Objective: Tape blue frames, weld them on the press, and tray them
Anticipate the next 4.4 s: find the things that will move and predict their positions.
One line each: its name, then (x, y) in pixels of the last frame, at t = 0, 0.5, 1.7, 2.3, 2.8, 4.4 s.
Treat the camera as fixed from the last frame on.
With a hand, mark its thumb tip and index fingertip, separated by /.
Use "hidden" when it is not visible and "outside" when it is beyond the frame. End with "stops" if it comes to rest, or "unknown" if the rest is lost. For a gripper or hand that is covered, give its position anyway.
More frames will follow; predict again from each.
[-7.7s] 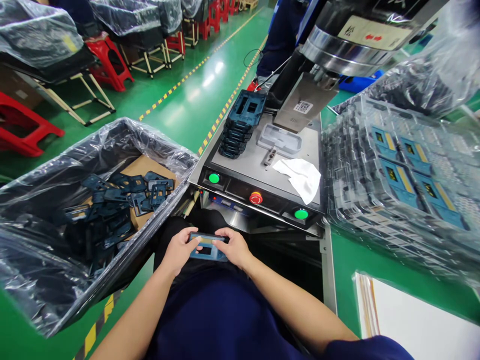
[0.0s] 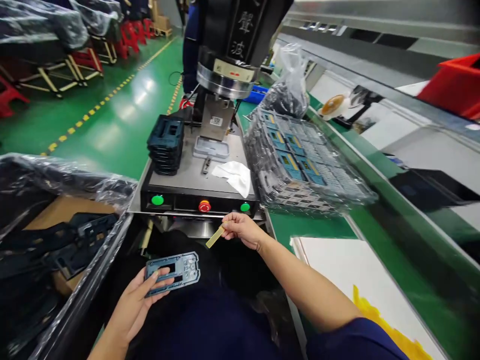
blue plastic frame: (173, 272) (162, 266) (163, 264) (179, 231) (213, 150) (215, 142)
yellow tape strip: (215, 237) (168, 262) (165, 273) (178, 239) (210, 154) (211, 146)
left hand: (158, 270)/(162, 265) (151, 265)/(155, 262) (162, 273)/(157, 264) (139, 264)/(142, 256) (109, 278)/(89, 267) unknown
right hand: (221, 226)/(225, 223) (183, 250)/(188, 250) (190, 252)/(189, 240) (203, 242)/(189, 216) (221, 161)/(221, 148) (220, 178)/(218, 178)

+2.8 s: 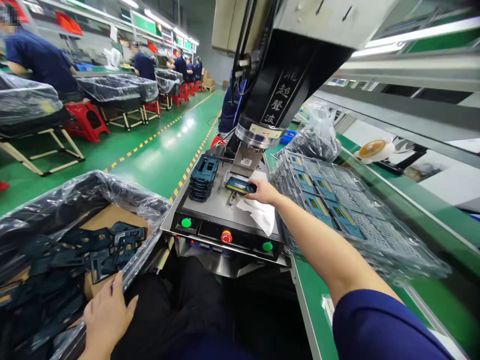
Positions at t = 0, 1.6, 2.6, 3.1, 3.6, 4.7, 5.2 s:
right hand: (246, 196)/(247, 184) (244, 212)/(242, 211) (256, 245)/(259, 254) (252, 218)/(253, 225) (244, 189)/(246, 186) (240, 185)/(242, 184) (239, 181)/(239, 184)

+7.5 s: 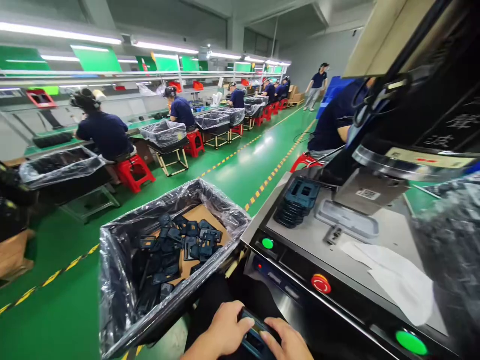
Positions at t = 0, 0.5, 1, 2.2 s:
blue plastic frame: (257, 335) (253, 323) (256, 334) (252, 316)
yellow tape strip: hidden hidden (260, 330) (248, 303)
left hand: (249, 321)/(245, 324) (263, 336)/(240, 292) (251, 313)/(247, 300) (235, 285)/(235, 288)

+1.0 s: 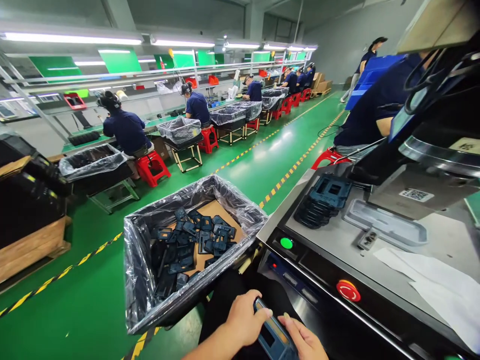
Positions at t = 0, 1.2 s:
blue plastic frame: (273, 334) (270, 315)
yellow tape strip: (277, 331) (266, 302)
left hand: (269, 313)/(263, 298) (252, 283)/(251, 285)
right hand: (284, 315)/(275, 322) (292, 356)/(287, 299)

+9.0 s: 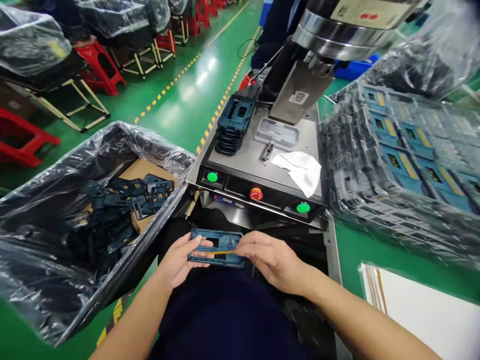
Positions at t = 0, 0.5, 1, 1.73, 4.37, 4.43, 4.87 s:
blue plastic frame: (217, 248) (223, 253) (219, 253) (221, 246) (277, 128) stops
yellow tape strip: (219, 252) (210, 262) (215, 263) (221, 254) (270, 132) (270, 131) (275, 131)
left hand: (204, 236)/(206, 239) (209, 240)/(212, 243) (214, 257)/(212, 244) (213, 249)/(212, 237) (195, 245)/(196, 243) (198, 245)/(198, 243) (210, 232)/(207, 224)
right hand: (250, 256)/(235, 257) (232, 278)/(223, 278) (231, 277)/(225, 274) (240, 265)/(230, 230) (275, 135)/(274, 139) (275, 135)/(274, 139) (274, 186)/(275, 172)

